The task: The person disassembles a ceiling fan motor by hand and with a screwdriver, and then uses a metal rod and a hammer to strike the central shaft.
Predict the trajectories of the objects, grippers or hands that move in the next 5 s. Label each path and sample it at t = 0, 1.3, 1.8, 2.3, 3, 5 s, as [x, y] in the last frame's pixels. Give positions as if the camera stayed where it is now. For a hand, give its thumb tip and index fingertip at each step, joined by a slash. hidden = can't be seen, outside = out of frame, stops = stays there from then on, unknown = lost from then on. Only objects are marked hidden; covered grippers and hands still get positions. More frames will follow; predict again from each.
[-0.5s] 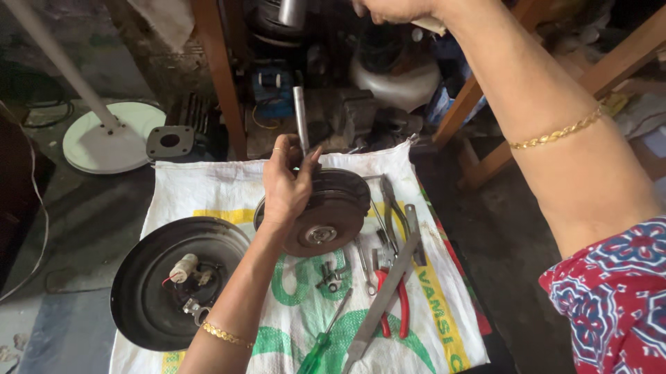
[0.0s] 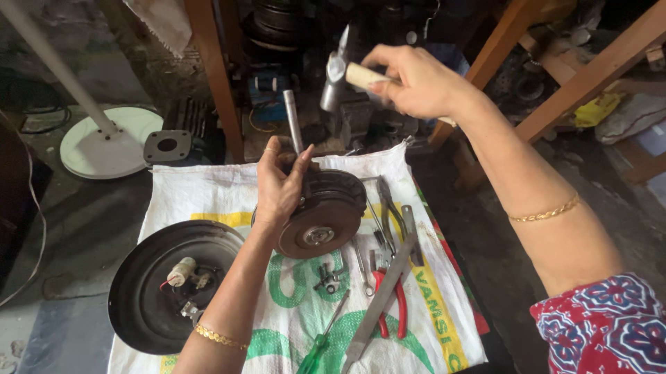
hammer with pale wooden handle: [369, 80] [345, 52] [341, 34] [400, 147] [401, 178] [344, 43]
silver metal rod: [295, 127] [299, 132] [303, 129] [304, 132] [311, 119] [317, 130]
left hand: [310, 152]/[296, 150] [317, 160]/[303, 153] [319, 157]/[304, 151] [319, 156]/[304, 150] [331, 146]/[312, 136] [328, 155]/[314, 154]
right hand: [370, 86]/[363, 69] [345, 52]/[352, 54] [346, 50]/[360, 64] [401, 158]/[399, 140] [398, 188]/[402, 167] [352, 44]/[345, 41]

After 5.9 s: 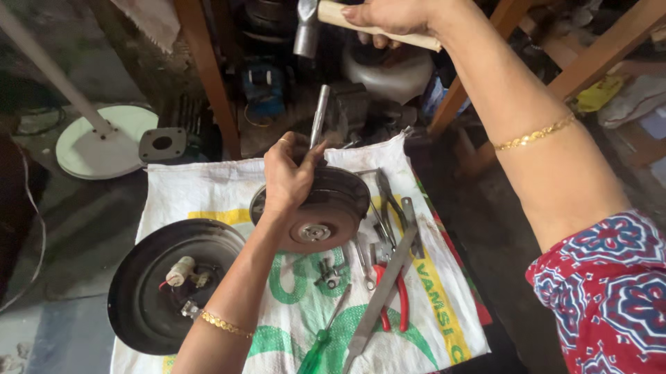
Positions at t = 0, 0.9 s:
silver metal rod: [318, 121] [249, 124]
left hand: [322, 143]/[311, 148] [279, 135]/[266, 136]
right hand: [347, 17]/[356, 35] [326, 221]/[355, 170]

